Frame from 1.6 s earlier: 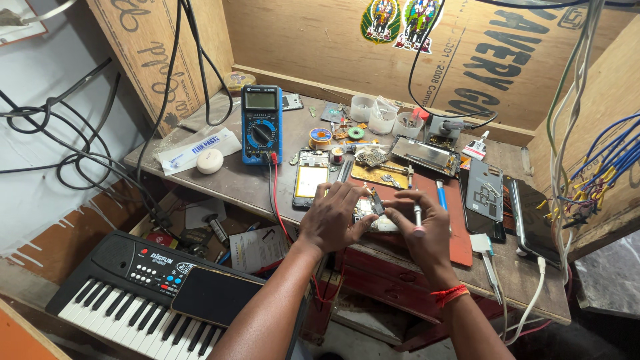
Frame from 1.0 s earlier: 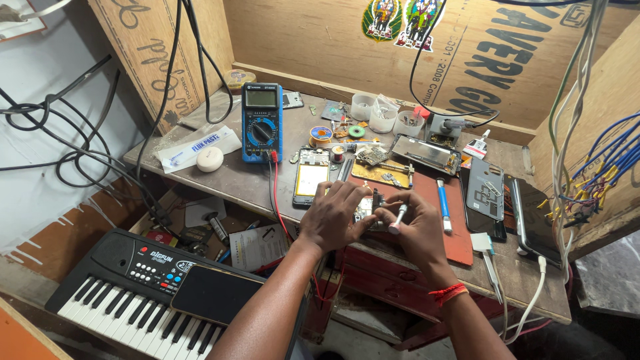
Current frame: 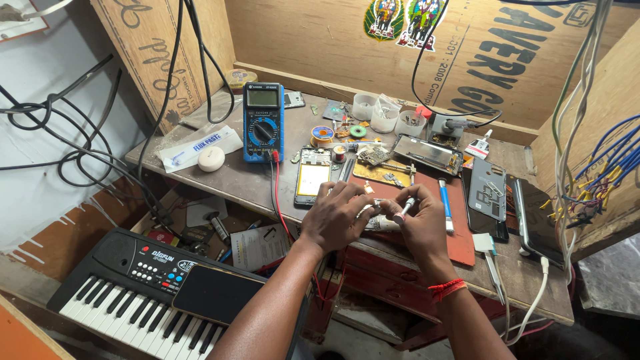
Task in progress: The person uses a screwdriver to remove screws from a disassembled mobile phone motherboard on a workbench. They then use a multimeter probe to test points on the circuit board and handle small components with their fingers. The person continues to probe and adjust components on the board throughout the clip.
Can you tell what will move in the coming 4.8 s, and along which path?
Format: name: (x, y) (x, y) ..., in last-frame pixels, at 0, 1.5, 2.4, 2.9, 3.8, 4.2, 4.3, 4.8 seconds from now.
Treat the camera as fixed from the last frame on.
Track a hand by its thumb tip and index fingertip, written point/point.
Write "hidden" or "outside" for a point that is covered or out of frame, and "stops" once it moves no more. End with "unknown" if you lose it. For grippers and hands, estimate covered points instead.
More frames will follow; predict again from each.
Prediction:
silver screwdriver with red cap: (405, 210) (429, 156) (455, 195) (462, 203) stops
blue-handled brush tool: (445, 204) (445, 204) (445, 204) (452, 202) (481, 224) (532, 272) (556, 276) (555, 287)
small phone circuit board: (379, 205) (372, 210) (371, 211) (369, 211) (368, 209) (369, 206) (368, 206) (426, 234)
left hand: (371, 212)/(371, 199) (368, 225)/(351, 211) (368, 226)/(353, 209) (369, 224)/(354, 207) (365, 217)/(355, 209) (363, 214)/(354, 205) (362, 214)/(355, 204) (419, 235)/(418, 226)
right hand: (385, 201)/(395, 200) (412, 151)/(414, 143) (448, 205)/(464, 209) (435, 209)/(454, 213) (466, 223)/(475, 215) (504, 272)/(506, 247) (512, 269)/(519, 251) (523, 275)/(517, 260)

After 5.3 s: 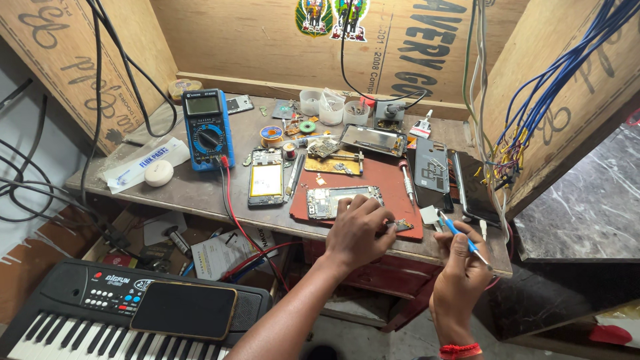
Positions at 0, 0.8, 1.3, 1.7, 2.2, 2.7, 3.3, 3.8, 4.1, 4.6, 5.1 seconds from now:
blue-handled brush tool: (461, 238) (433, 225) (435, 224) (434, 223) (434, 225) (437, 223) (432, 225) (432, 225) (456, 226) (442, 233) (444, 234)
left hand: (393, 229)/(387, 221) (397, 246)/(396, 235) stops
right hand: (461, 234)/(455, 225) (425, 225)/(424, 220) (427, 223)/(426, 218) (426, 223)/(427, 219) (429, 224)/(427, 219) (430, 223)/(428, 214) (430, 225)/(429, 218) (431, 221)/(433, 215) (449, 222)/(448, 217) (440, 229)/(439, 225) (443, 231)/(442, 227)

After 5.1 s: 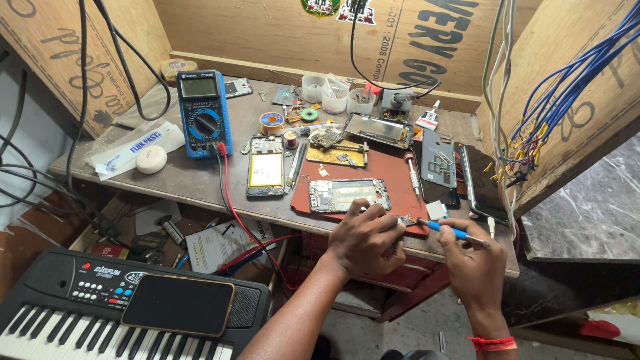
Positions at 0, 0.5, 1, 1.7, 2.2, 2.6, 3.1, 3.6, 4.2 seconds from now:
blue-handled brush tool: (451, 231) (449, 231) (443, 230) (434, 225) (431, 225) (435, 223) (450, 228) (450, 237) (449, 232)
left hand: (397, 243)/(398, 231) (397, 243)/(398, 231) (398, 243)/(396, 232) (398, 244)/(399, 229) (398, 244)/(398, 228) (397, 244)/(399, 229) (395, 237)/(398, 227) (396, 225)/(390, 214) (393, 223)/(391, 215)
right hand: (447, 227)/(445, 222) (444, 227)/(443, 219) (436, 229)/(434, 218) (426, 227)/(428, 215) (423, 226)/(423, 214) (427, 222)/(426, 212) (441, 224)/(443, 213) (442, 234)/(444, 222) (444, 229)/(441, 222)

